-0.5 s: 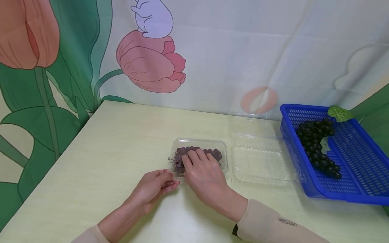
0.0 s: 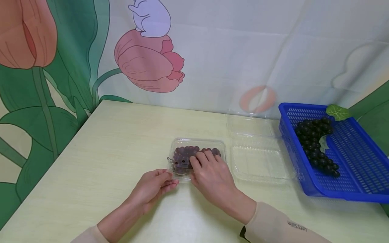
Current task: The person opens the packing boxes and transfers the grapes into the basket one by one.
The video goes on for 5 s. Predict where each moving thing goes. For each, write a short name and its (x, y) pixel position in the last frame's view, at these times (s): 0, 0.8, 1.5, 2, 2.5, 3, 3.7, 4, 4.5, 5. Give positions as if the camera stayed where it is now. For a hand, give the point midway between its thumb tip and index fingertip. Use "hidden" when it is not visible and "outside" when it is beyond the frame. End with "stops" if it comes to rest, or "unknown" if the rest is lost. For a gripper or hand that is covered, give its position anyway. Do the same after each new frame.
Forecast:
left hand: (172, 169) (171, 169) (171, 167) (175, 167) (177, 169) (189, 172) (194, 172) (195, 172) (200, 172) (199, 172)
right hand: (191, 160) (204, 161) (203, 162) stops

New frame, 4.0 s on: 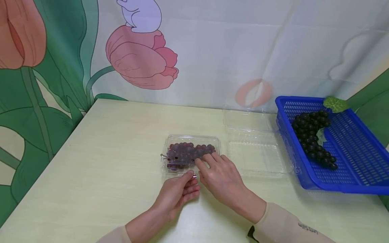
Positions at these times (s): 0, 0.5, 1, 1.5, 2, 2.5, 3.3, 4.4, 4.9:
right hand: (195, 161) (195, 161) (198, 161) (200, 161) (201, 162) (201, 161) (205, 161) (211, 145) (212, 138)

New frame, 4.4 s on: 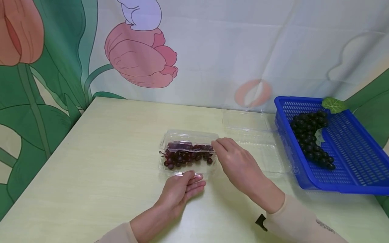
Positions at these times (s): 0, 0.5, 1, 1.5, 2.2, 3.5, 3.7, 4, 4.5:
right hand: (210, 145) (211, 138) (211, 132) (211, 124) (209, 114) (208, 103) stops

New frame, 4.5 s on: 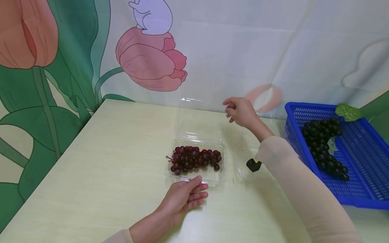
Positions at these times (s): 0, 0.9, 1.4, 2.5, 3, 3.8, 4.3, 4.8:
left hand: (198, 174) (197, 174) (192, 175) (162, 165) (165, 164) stops
right hand: (217, 109) (214, 114) (212, 117) (215, 120) (215, 119) (214, 121) (210, 120) (196, 122)

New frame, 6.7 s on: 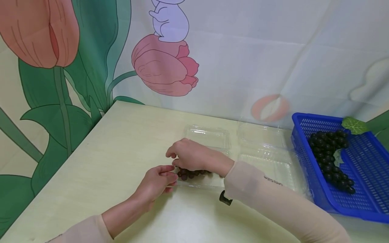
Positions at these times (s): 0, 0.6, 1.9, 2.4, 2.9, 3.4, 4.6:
bunch of red grapes: (197, 171) (197, 171) (198, 174) (201, 171) (205, 169) (210, 168) (217, 165)
right hand: (170, 157) (171, 160) (176, 162) (178, 158) (182, 156) (185, 153) (194, 148)

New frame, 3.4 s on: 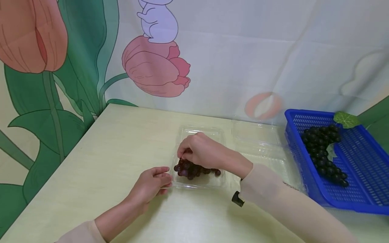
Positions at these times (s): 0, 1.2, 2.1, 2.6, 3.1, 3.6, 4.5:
bunch of red grapes: (194, 168) (196, 166) (198, 162) (200, 161) (201, 159) (203, 155) (211, 148)
right hand: (179, 154) (187, 148) (194, 142) (196, 140) (198, 137) (200, 135) (207, 126)

